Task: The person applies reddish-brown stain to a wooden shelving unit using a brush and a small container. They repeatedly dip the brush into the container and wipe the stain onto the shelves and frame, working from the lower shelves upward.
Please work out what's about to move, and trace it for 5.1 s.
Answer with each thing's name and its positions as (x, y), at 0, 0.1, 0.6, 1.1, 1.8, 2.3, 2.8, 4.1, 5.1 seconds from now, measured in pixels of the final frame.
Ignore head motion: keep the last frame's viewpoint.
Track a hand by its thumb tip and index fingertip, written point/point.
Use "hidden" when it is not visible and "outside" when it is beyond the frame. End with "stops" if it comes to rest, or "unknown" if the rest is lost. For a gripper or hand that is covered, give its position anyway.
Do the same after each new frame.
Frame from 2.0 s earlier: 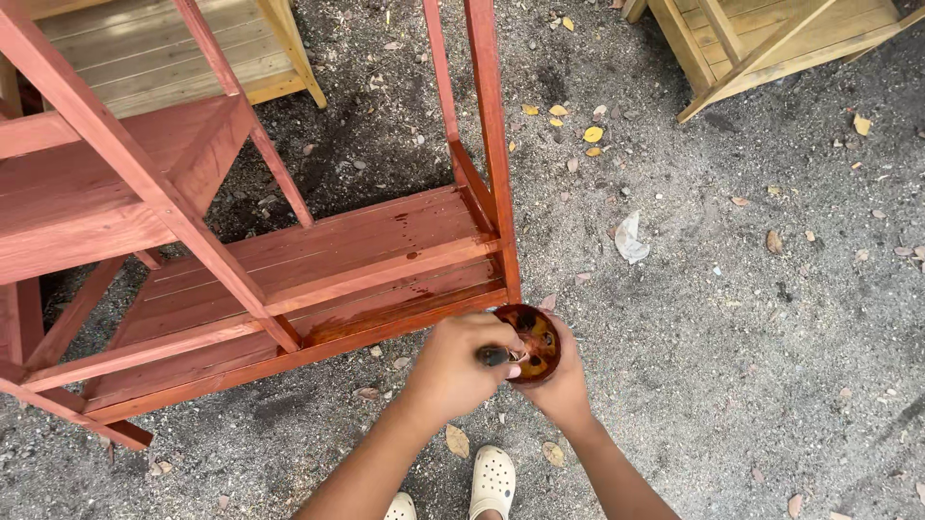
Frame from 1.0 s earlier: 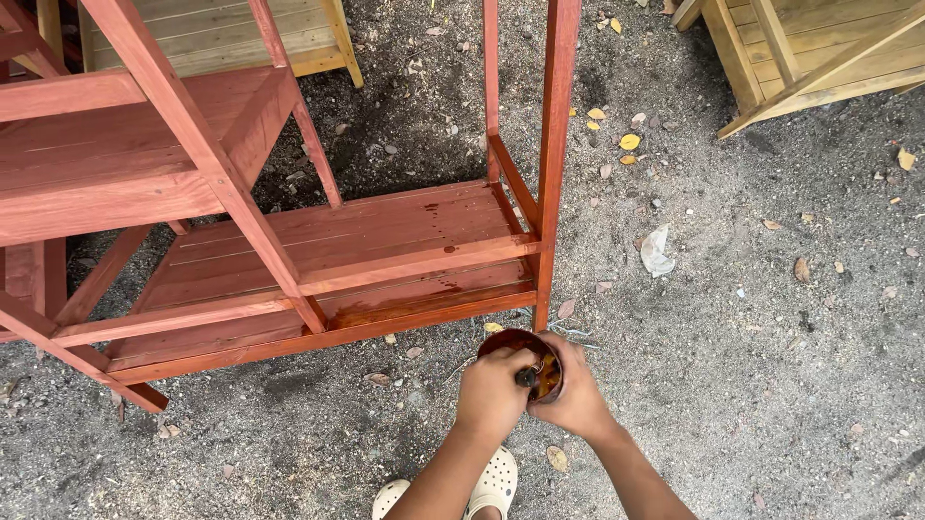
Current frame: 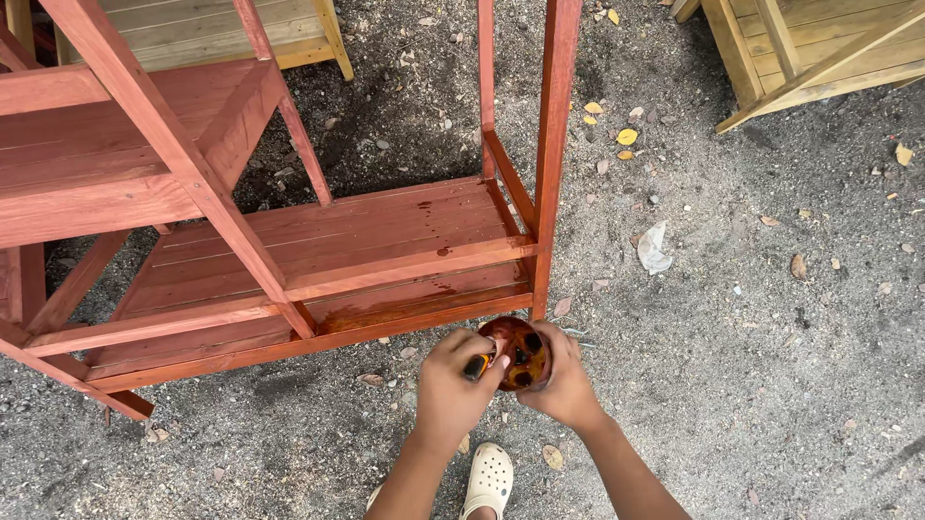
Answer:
paintbrush with yellow and black handle: (488, 355) (508, 369) (507, 373) (436, 292) (364, 258) (316, 263) (341, 271) (490, 230) (415, 246)
small round container of stain: (516, 354) (519, 356) (519, 364) (555, 338) (545, 362) (493, 329) (525, 326) (579, 292) (542, 309)
left hand: (501, 361)/(489, 351) (512, 372)/(510, 363) (509, 380)/(513, 362) (438, 283)/(428, 281) (367, 244)/(356, 248) (320, 267)/(319, 249) (357, 270)/(359, 262) (496, 232)/(489, 214) (426, 247)/(416, 230)
right hand: (520, 396)/(533, 327) (522, 402)/(533, 331) (517, 410)/(524, 340) (535, 378)/(572, 319) (524, 401)/(560, 339) (472, 370)/(509, 304) (497, 366)/(538, 313) (560, 333)/(589, 274) (521, 351)/(548, 294)

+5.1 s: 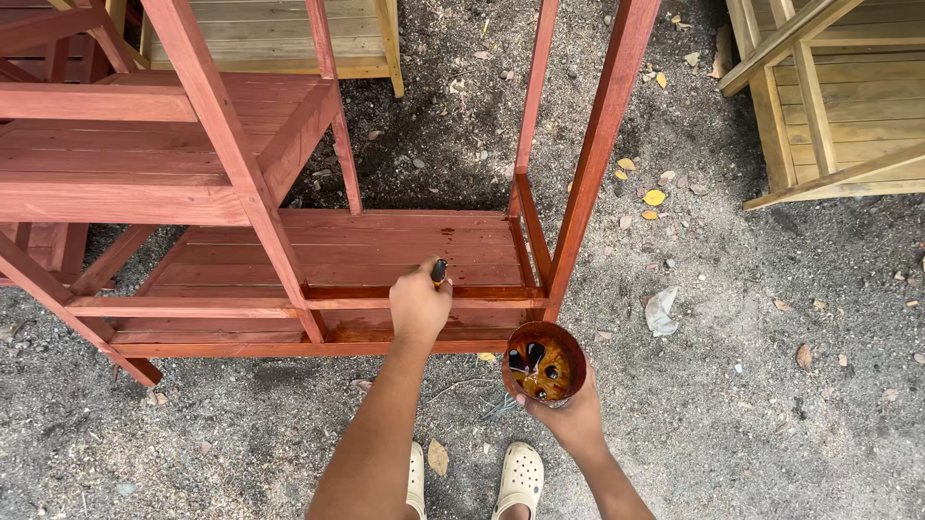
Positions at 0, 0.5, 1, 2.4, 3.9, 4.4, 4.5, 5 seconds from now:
paintbrush with yellow and black handle: (437, 277) (424, 294) (352, 290) (352, 313) (388, 334) (310, 339) (311, 341) (315, 355)
small round container of stain: (545, 363) (552, 368) (571, 375) (566, 391) (516, 397) (487, 403) (482, 403) (509, 394)
left hand: (447, 280)/(440, 262) (436, 304)/(429, 297) (364, 293)/(359, 284) (359, 331)/(370, 318) (376, 367)/(399, 356) (308, 360)/(322, 346) (315, 360)/(314, 342) (307, 347)/(301, 349)
right hand: (518, 399)/(554, 348) (524, 402)/(564, 355) (542, 406)/(583, 360) (540, 427)/(576, 375) (481, 424)/(533, 385) (457, 432)/(504, 389) (451, 432)/(499, 389) (484, 428)/(524, 374)

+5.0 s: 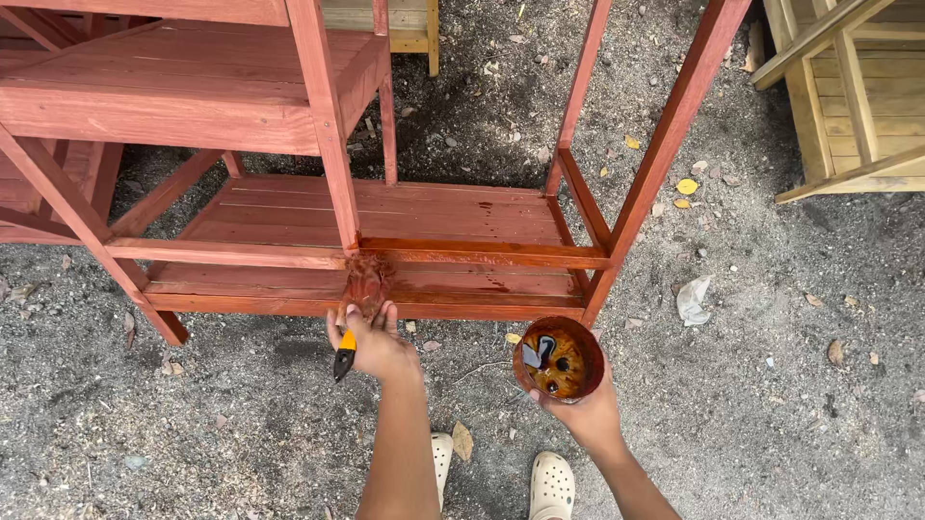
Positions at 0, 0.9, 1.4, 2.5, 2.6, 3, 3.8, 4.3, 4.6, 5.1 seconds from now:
paintbrush with yellow and black handle: (357, 315) (505, 304) (388, 298) (408, 298) (384, 306) (486, 293) (599, 325) (597, 321) (582, 370) (600, 279)
small round container of stain: (559, 361) (604, 340) (612, 348) (649, 362) (643, 359) (654, 351) (709, 377) (694, 382) (704, 380) (722, 369)
left hand: (351, 305)/(341, 308) (508, 285)/(499, 294) (386, 282)/(381, 293) (408, 278)/(401, 292) (380, 287)/(373, 301) (487, 275)/(483, 288) (612, 316)/(602, 313) (601, 336)/(608, 322) (588, 384)/(590, 371) (600, 284)/(606, 274)
right hand: (533, 395)/(574, 341) (578, 376)/(603, 331) (588, 381)/(622, 332) (620, 393)/(655, 354) (613, 390)/(648, 348) (622, 382)/(652, 345) (674, 403)/(709, 368) (659, 405)/(698, 376) (667, 404)/(701, 376) (683, 393)/(727, 361)

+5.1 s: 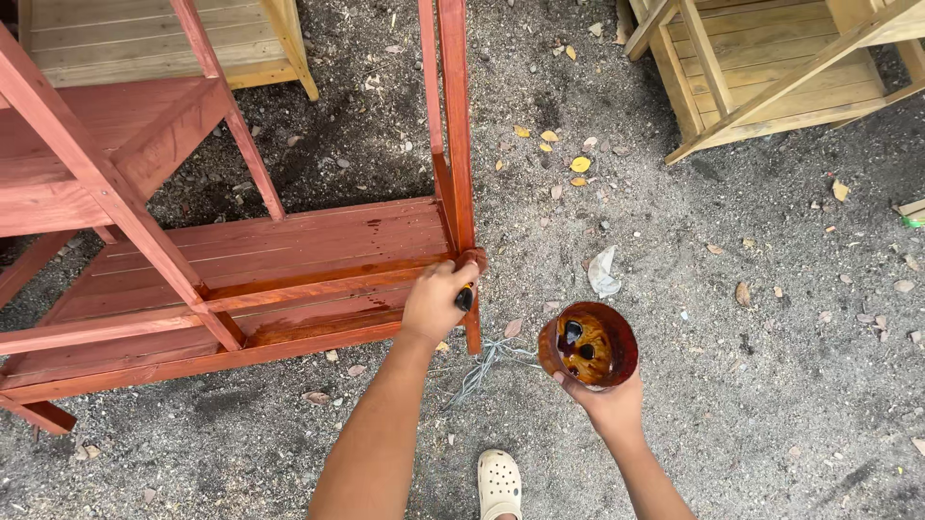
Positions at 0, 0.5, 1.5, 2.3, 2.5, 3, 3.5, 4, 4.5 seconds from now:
paintbrush with yellow and black handle: (467, 282) (420, 84) (136, 300) (164, 359) (185, 374) outside (14, 258) outside (26, 244)
small round container of stain: (590, 345) (599, 333) (323, 272) (193, 353) (190, 382) (191, 269) (181, 238) (147, 189) (152, 188)
left hand: (468, 286)/(471, 275) (436, 81)/(428, 68) (167, 355)/(149, 279) (153, 399)/(179, 347) (178, 408)/(199, 358) outside/(3, 241) (14, 230)/(27, 227) outside outside/(1, 236)
right hand: (557, 376)/(595, 336) (562, 362)/(611, 322) (306, 354)/(366, 221) (172, 440)/(223, 284) (183, 460)/(215, 317) (200, 342)/(220, 201) (191, 312)/(230, 165) (123, 268)/(171, 141) (146, 266)/(193, 136)

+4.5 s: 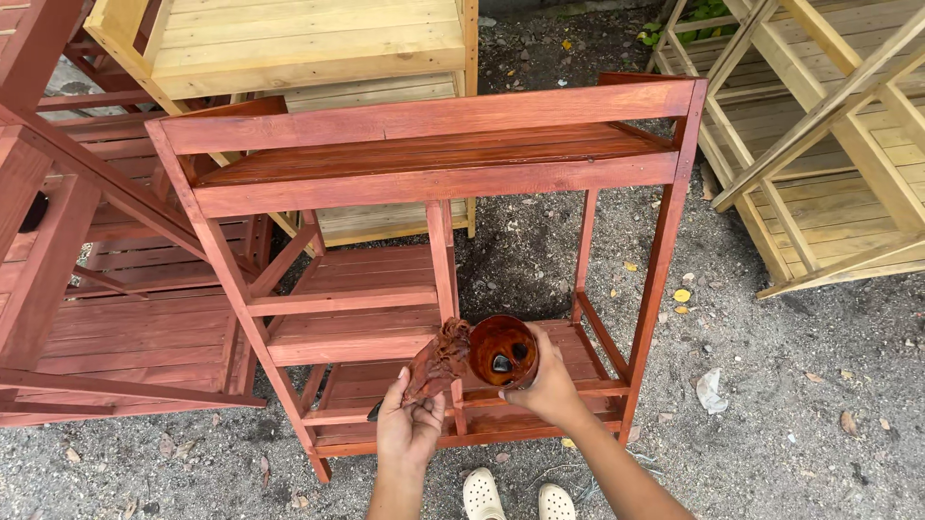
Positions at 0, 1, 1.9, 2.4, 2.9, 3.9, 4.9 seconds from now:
paintbrush with yellow and black handle: (426, 376) (612, 357) (514, 370) (554, 364) (458, 372) (420, 278) (443, 367)
small round container of stain: (503, 352) (607, 359) (559, 348) (559, 345) (531, 328) (574, 333) (551, 372)
left hand: (402, 374)/(413, 370) (616, 366)/(610, 348) (527, 363)/(505, 359) (561, 367)/(556, 342) (452, 368)/(448, 363) (415, 275)/(408, 279) (443, 364)/(440, 369)
right hand: (501, 396)/(524, 325) (631, 392)/(601, 325) (589, 385)/(555, 315) (588, 380)/(556, 311) (545, 367)/(537, 297) (577, 370)/(580, 315) (551, 407)/(547, 369)

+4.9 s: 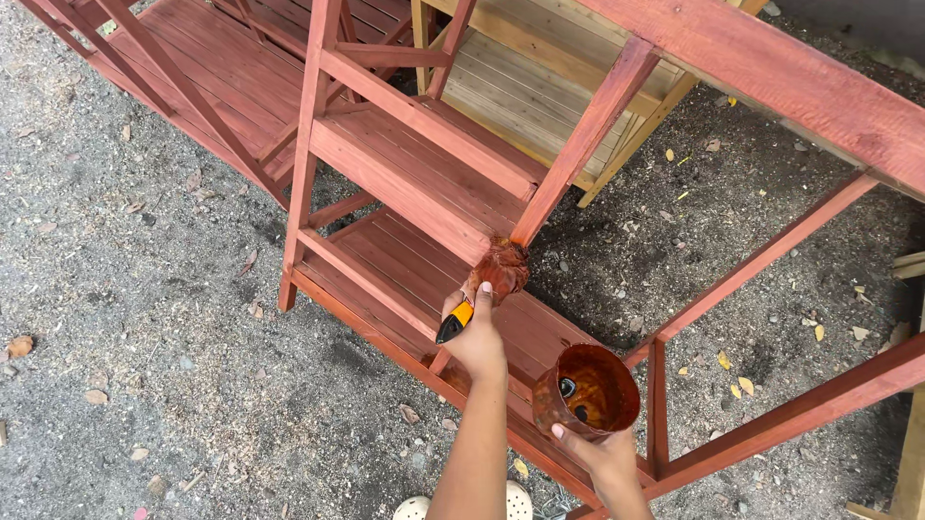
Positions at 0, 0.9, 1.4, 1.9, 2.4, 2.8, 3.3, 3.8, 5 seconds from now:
paintbrush with yellow and black handle: (480, 292) (393, 377) (417, 386) (417, 400) (448, 343) (461, 290) (419, 338) (433, 353) (413, 379)
small round container of stain: (588, 393) (557, 412) (556, 419) (567, 425) (586, 418) (590, 409) (605, 407) (595, 422) (585, 428)
left hand: (482, 288)/(475, 292) (389, 375)/(384, 372) (416, 379)/(410, 380) (415, 392)/(410, 392) (460, 333)/(455, 340) (461, 274)/(450, 285) (430, 335)/(421, 335) (448, 355)/(442, 352) (430, 384)/(424, 377)
right hand: (560, 428)/(585, 386) (526, 442)/(550, 406) (523, 451)/(550, 412) (537, 459)/(560, 420) (559, 450)/(582, 411) (561, 442)/(592, 399) (572, 438)/(601, 398) (562, 454)/(591, 415) (553, 456)/(577, 422)

